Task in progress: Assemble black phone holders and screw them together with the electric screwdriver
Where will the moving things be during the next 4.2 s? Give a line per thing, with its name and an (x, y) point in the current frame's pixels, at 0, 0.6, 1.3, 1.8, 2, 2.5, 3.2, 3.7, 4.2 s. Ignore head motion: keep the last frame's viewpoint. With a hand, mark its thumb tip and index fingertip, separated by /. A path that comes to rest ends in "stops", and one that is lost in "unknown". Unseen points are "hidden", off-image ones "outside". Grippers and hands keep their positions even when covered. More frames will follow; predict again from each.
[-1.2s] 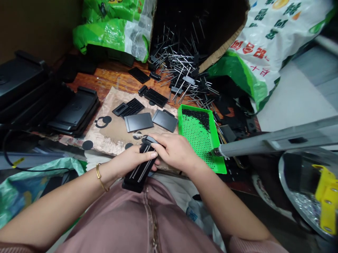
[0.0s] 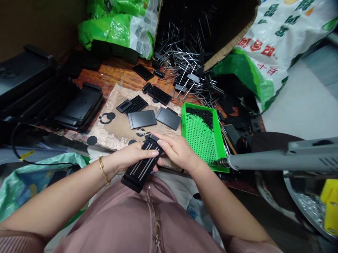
black grooved phone holder base: (141, 167) (141, 167) (143, 151) (153, 148) (156, 149) (153, 141) (147, 147) (146, 142) (145, 144)
black clamp jaw with metal rods: (147, 155) (147, 154) (159, 144) (162, 147) (164, 148) (161, 141) (156, 142) (153, 142) (152, 145)
black cover plate with round mount: hidden hidden hidden hidden hidden (222, 100) (161, 134) (175, 129) (172, 137)
left hand: (161, 151)/(161, 157) (161, 151)/(161, 157) (156, 152)/(165, 141) (148, 156)/(165, 135) (149, 155)/(169, 136) (156, 142)/(164, 128) (147, 130)/(150, 122) (136, 149)/(138, 127) (134, 152)/(138, 127)
right hand: (159, 141)/(148, 134) (159, 141)/(148, 134) (219, 95)/(218, 94) (221, 108)/(225, 107) (222, 108)/(225, 106) (237, 100)/(230, 98) (166, 147)/(166, 128) (186, 128)/(167, 139) (179, 151)/(173, 138)

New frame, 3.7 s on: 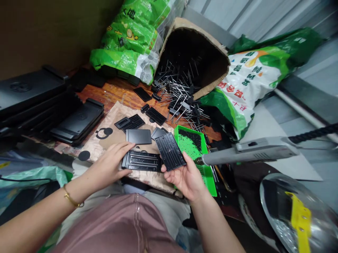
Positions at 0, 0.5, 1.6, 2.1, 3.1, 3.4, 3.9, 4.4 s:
black grooved phone holder base: (140, 161) (140, 163) (142, 184) (143, 172) stops
black cover plate with round mount: (170, 150) (166, 158) (144, 170) (143, 163) (143, 163) (143, 163) (142, 162) (144, 167)
left hand: (130, 167)/(134, 145) (128, 170)/(135, 146) (134, 182)/(143, 157) (134, 172)/(141, 152) (133, 171)/(141, 151) (133, 173)/(140, 151) (134, 173)/(139, 149) (137, 172)/(141, 165)
right hand: (179, 150)/(162, 160) (173, 173)/(167, 159) (149, 183)/(155, 163) (147, 175)/(154, 157) (148, 174)/(153, 157) (148, 175)/(153, 156) (148, 174)/(152, 155) (150, 171)/(148, 166)

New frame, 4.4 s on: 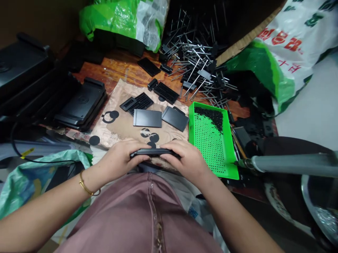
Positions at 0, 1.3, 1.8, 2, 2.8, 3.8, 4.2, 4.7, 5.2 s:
black grooved phone holder base: (153, 154) (158, 152) (153, 152) (151, 151) (155, 151) (157, 150) (156, 148) (163, 147) (164, 148)
black cover plate with round mount: (154, 150) (159, 148) (153, 149) (151, 148) (155, 147) (158, 147) (157, 146) (164, 144) (165, 144)
left hand: (147, 156)/(151, 149) (153, 153)/(155, 148) (150, 153)/(155, 147) (148, 151)/(154, 147) (149, 150)/(152, 146) (157, 149)/(160, 146) (158, 148)/(161, 146) (156, 145)/(157, 142) (158, 153)/(158, 129)
right hand: (161, 154)/(159, 149) (170, 154)/(169, 149) (166, 154)/(165, 152) (155, 155)/(158, 150) (168, 152)/(167, 150) (162, 153)/(163, 148) (158, 150)/(162, 149) (176, 150)/(174, 144) (174, 152)/(172, 148)

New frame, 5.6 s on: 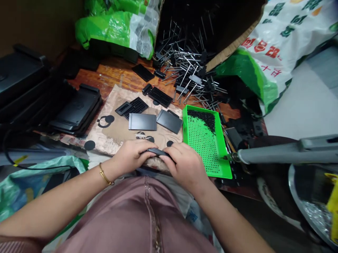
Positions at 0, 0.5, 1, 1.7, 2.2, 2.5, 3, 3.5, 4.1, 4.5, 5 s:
black grooved phone holder base: (156, 153) (152, 152) (151, 152) (155, 154) (158, 155) (162, 157) (165, 158) (168, 155) (161, 153) (152, 154) (158, 159)
black clamp jaw with metal rods: hidden hidden hidden hidden hidden hidden hidden hidden (152, 125) (150, 120) (161, 128)
black cover plate with round mount: (156, 150) (153, 149) (152, 150) (156, 150) (159, 152) (162, 153) (165, 154) (168, 152) (160, 149) (151, 150) (159, 155)
left hand: (155, 152)/(158, 150) (152, 152)/(158, 148) (152, 151)/(157, 148) (154, 153)/(157, 147) (156, 154)/(159, 149) (157, 155)/(160, 150) (160, 156)/(163, 151) (159, 153)/(162, 140) (158, 134)/(167, 133) (153, 132)/(166, 142) (166, 145)/(171, 146)
right hand: (161, 155)/(164, 155) (154, 155)/(159, 152) (152, 150)/(158, 155) (168, 158)/(166, 153) (171, 160)/(169, 155) (172, 160)/(170, 157) (175, 160)/(171, 157) (175, 157)/(173, 155) (166, 162)/(164, 146) (159, 184)/(152, 159) (180, 154)/(175, 141)

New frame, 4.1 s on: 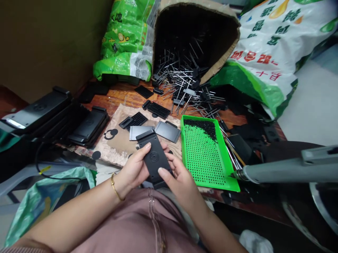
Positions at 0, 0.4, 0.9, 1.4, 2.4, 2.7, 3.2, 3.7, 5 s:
black grooved phone holder base: (155, 161) (147, 162) (151, 166) (151, 176) (151, 179) (153, 161) (146, 163) (148, 161) (146, 160)
black clamp jaw with metal rods: (146, 136) (144, 131) (152, 137) (156, 143) (154, 145) (150, 150) hidden hidden hidden
black cover plate with round mount: (155, 157) (146, 157) (151, 162) (148, 172) (148, 176) (151, 157) (147, 161) (149, 160) (147, 156)
left hand: (152, 144)/(161, 142) (147, 141)/(159, 150) (157, 153)/(163, 154) (154, 154)/(166, 158) (151, 156)/(162, 163) (161, 162)/(162, 153) (151, 165)/(155, 157) (151, 162)/(155, 157) (147, 160)/(150, 154)
right hand: (159, 169)/(160, 155) (151, 190)/(146, 166) (171, 161)/(168, 149) (168, 163)/(162, 148) (163, 165)/(157, 150) (165, 158)/(159, 152) (148, 163)/(148, 158) (147, 158)/(150, 159) (149, 148)/(151, 152)

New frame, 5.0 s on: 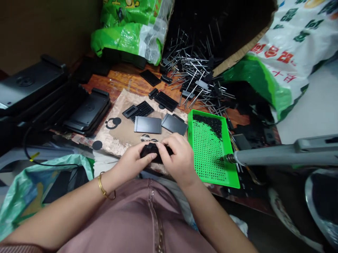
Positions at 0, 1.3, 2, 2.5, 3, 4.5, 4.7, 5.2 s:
black grooved phone holder base: (154, 155) (149, 159) (144, 157) (144, 152) (141, 148) (145, 173) stops
black clamp jaw with metal rods: hidden hidden hidden (148, 153) (139, 144) (150, 158) stops
black cover plate with round mount: (154, 150) (152, 152) (159, 152) (166, 153) (160, 128) stops
left hand: (155, 154)/(157, 148) (151, 168)/(160, 158) (152, 167)/(146, 160) (138, 155)/(145, 142) (136, 141)/(134, 135) (165, 159)/(163, 159) (163, 161)/(164, 159) (164, 156)/(164, 157)
right hand: (159, 142)/(160, 147) (139, 140)/(148, 151) unknown

